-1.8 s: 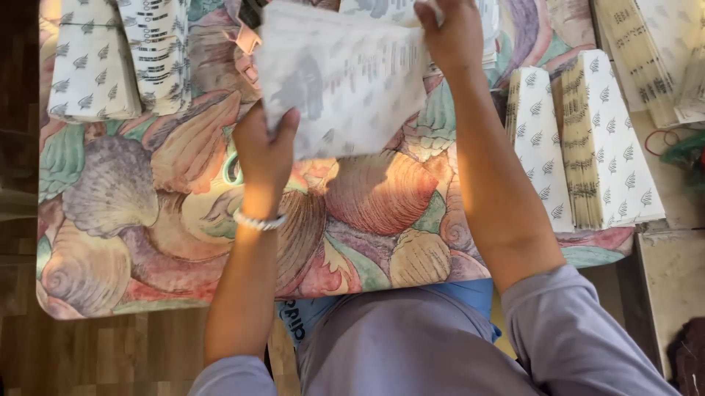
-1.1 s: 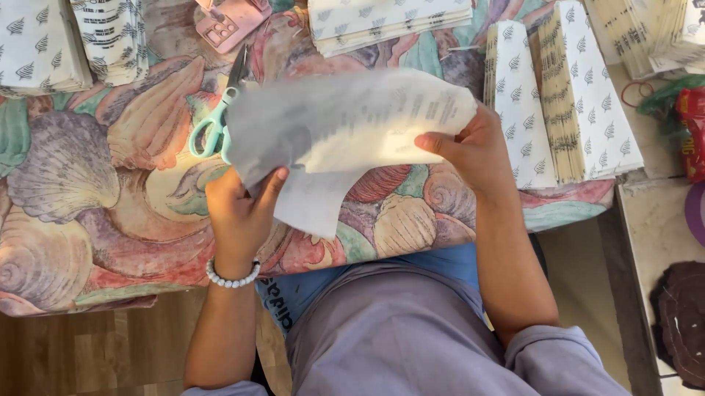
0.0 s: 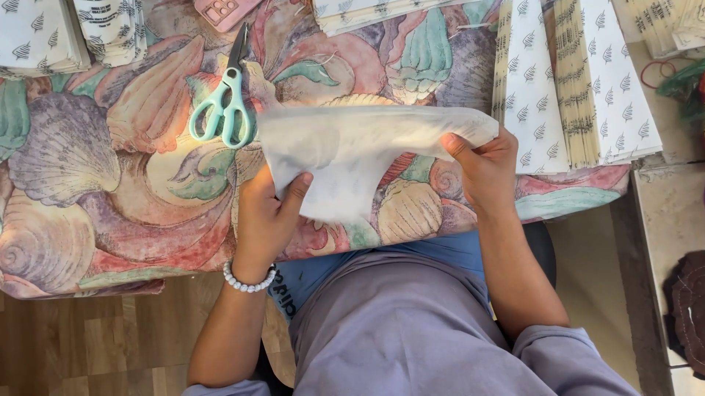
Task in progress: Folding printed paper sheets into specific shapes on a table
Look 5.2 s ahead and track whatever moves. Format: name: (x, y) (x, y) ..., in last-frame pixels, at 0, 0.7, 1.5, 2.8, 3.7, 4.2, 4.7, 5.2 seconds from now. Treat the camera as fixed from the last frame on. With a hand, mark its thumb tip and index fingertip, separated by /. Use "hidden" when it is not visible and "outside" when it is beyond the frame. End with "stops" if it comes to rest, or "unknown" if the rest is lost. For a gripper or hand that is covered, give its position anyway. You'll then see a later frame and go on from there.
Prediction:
fern-printed white paper sheets: (358, 143) (365, 140) (363, 145) (355, 145) (365, 124) (368, 129) (367, 122) (346, 130)
left hand: (308, 168)/(299, 181) (295, 159)/(296, 141) (292, 149)/(290, 160) (257, 155)/(272, 157) (272, 148)/(289, 146) (271, 150)/(285, 149) (279, 145)/(285, 147) (279, 148)/(285, 149)
right hand: (436, 135)/(450, 118) (448, 137)/(463, 127) (446, 145)/(464, 136) (432, 142)/(455, 144) (428, 135)/(451, 108) (426, 130)/(449, 103) (455, 98)/(495, 54) (383, 88)/(381, 87)

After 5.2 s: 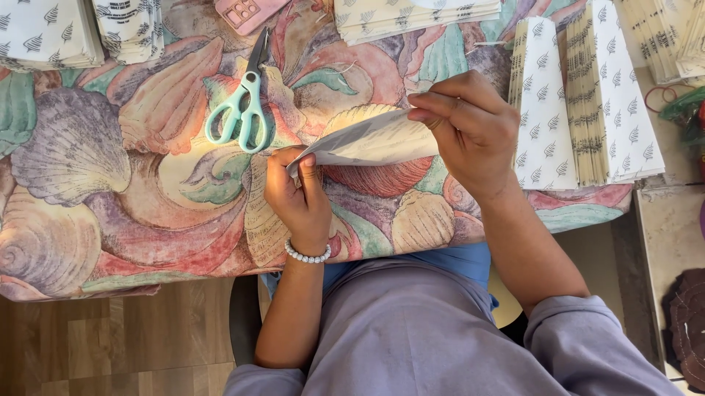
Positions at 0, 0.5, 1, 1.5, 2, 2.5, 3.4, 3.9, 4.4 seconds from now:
fern-printed white paper sheets: (372, 141) (393, 193) (389, 170) (387, 183) (386, 166) (385, 197) (399, 193) (401, 188) (397, 193)
left hand: (303, 155)/(307, 156) (326, 194)/(287, 173) (327, 139)/(330, 139) (315, 141)/(322, 139) (319, 144)/(324, 141) (307, 144)/(307, 147) (341, 172)/(348, 143) (339, 177)/(347, 140) (336, 177)/(358, 137)
right hand: (414, 102)/(413, 101) (385, 121)/(390, 128) (370, 133)/(379, 134) (386, 142)/(380, 136) (359, 148)/(367, 141) (381, 145)/(357, 144) (420, 129)/(408, 140) (449, 131)/(433, 127) (447, 143)/(421, 135)

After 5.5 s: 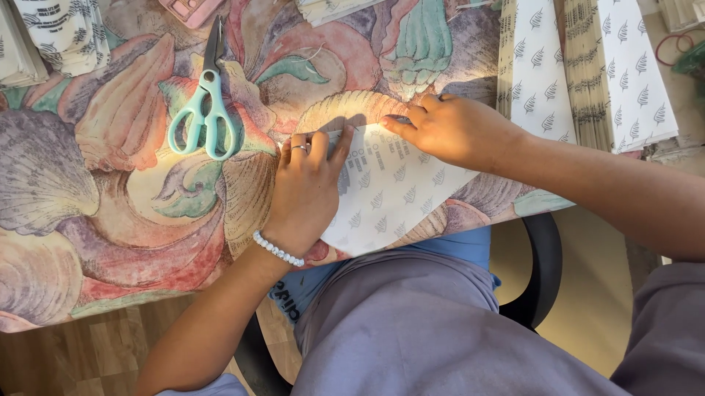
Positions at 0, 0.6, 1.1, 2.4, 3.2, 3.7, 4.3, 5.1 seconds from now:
fern-printed white paper sheets: (388, 185) (398, 179) (387, 190) (386, 188) (398, 180) (413, 113) (346, 129) (364, 128)
left hand: (321, 167)/(347, 132) (330, 165)/(349, 128) (335, 164)/(344, 128) (325, 162)/(334, 131) (399, 145)/(390, 112) (354, 139)/(339, 142) (308, 198)/(285, 128) (275, 146)/(278, 140)
right hand: (430, 129)/(394, 120) (465, 120)/(474, 128) (375, 138)/(370, 141) (384, 133)/(379, 135) (449, 115)/(440, 113) (446, 133)/(473, 47) (403, 133)/(397, 77) (346, 198)/(335, 189)

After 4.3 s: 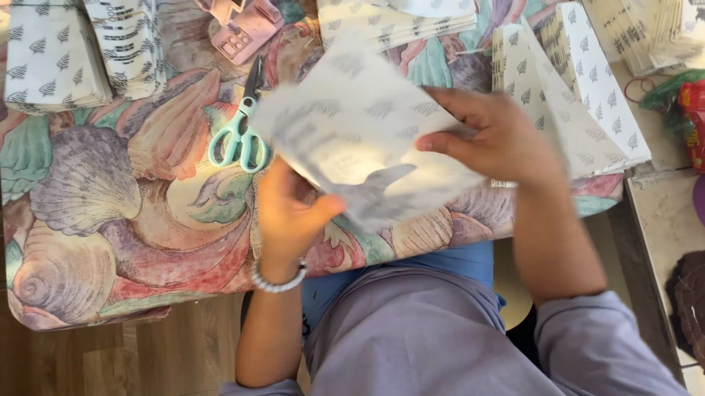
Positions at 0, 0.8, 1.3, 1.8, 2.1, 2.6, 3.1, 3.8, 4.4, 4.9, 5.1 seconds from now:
fern-printed white paper sheets: (369, 137) (377, 147) (391, 169) (393, 170) (390, 170) (386, 172) (387, 173) (389, 172) stops
left hand: (339, 189)/(320, 137) (298, 163)/(300, 158) (329, 214)/(328, 204) (325, 219)/(329, 215) (323, 220)/(328, 215) (323, 220)/(328, 214) (324, 227)/(332, 213) (319, 216)/(329, 204) (316, 223)/(328, 211) (317, 222)/(327, 214) (317, 222)/(345, 210)
right hand: (415, 143)/(410, 100) (362, 205)/(353, 197) (358, 239)/(344, 227) (350, 221)/(346, 218) (353, 211)/(353, 211) (392, 200)/(392, 201) (392, 200)/(394, 203) (413, 194)/(412, 196) (428, 190)/(425, 191) (397, 203)/(398, 204) (385, 201)/(384, 203)

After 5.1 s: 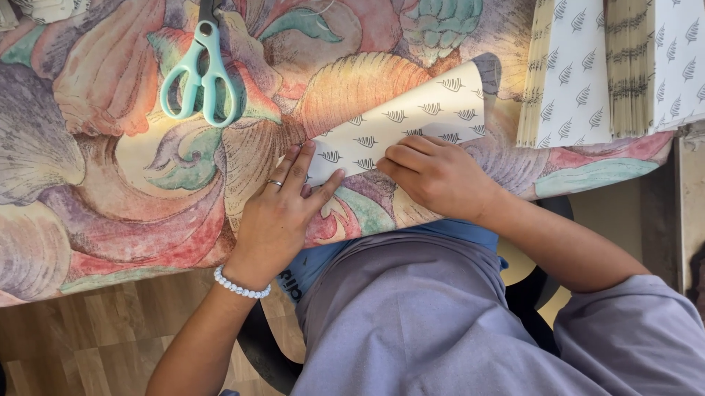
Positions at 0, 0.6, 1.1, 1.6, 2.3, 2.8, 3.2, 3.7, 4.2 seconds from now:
fern-printed white paper sheets: (399, 124) (395, 121) (393, 125) (389, 124) (390, 125) (390, 125) (383, 126) (386, 107) (393, 176)
left hand: (304, 188)/(338, 174) (308, 194)/(340, 172) (313, 202)/(348, 170) (315, 203)/(344, 171) (312, 184)/(343, 158) (325, 178)/(340, 158) (324, 182)/(340, 161) (343, 141)/(342, 106) (318, 199)/(312, 215)
right hand: (387, 165)/(386, 166) (329, 153)/(325, 137) (467, 73)/(460, 73) (452, 141)/(430, 144) (455, 149)/(453, 144) (444, 147)/(440, 134) (409, 102)/(439, 124) (417, 78)/(428, 44) (528, 96)/(518, 115)

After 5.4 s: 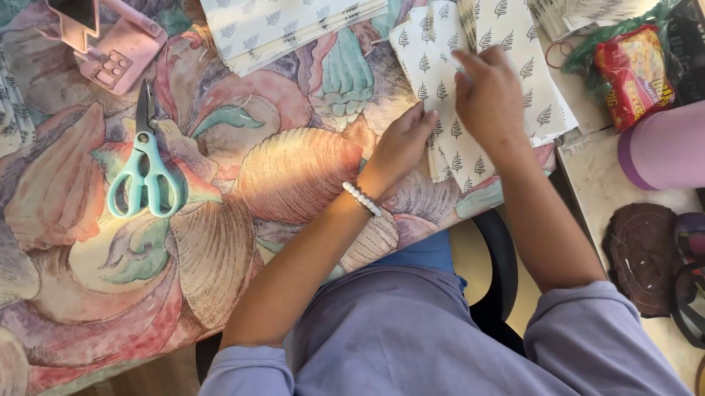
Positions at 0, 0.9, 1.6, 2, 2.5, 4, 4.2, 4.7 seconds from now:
fern-printed white paper sheets: (289, 22) (289, 22) outside outside outside (186, 140) (218, 163) (286, 176)
left hand: (436, 111)/(447, 101) (323, 75)/(326, 33) (251, 57)/(251, 45) (231, 49)/(244, 49) (234, 22)/(234, 23) (121, 190)/(88, 160) (155, 211)/(165, 210) (228, 216)/(215, 240)
right hand: (465, 74)/(457, 48) (388, 76)/(401, 40) outside (265, 8)/outside (256, 13)/outside (286, 96)/(275, 17) (323, 118)/(318, 50) (372, 141)/(381, 79)

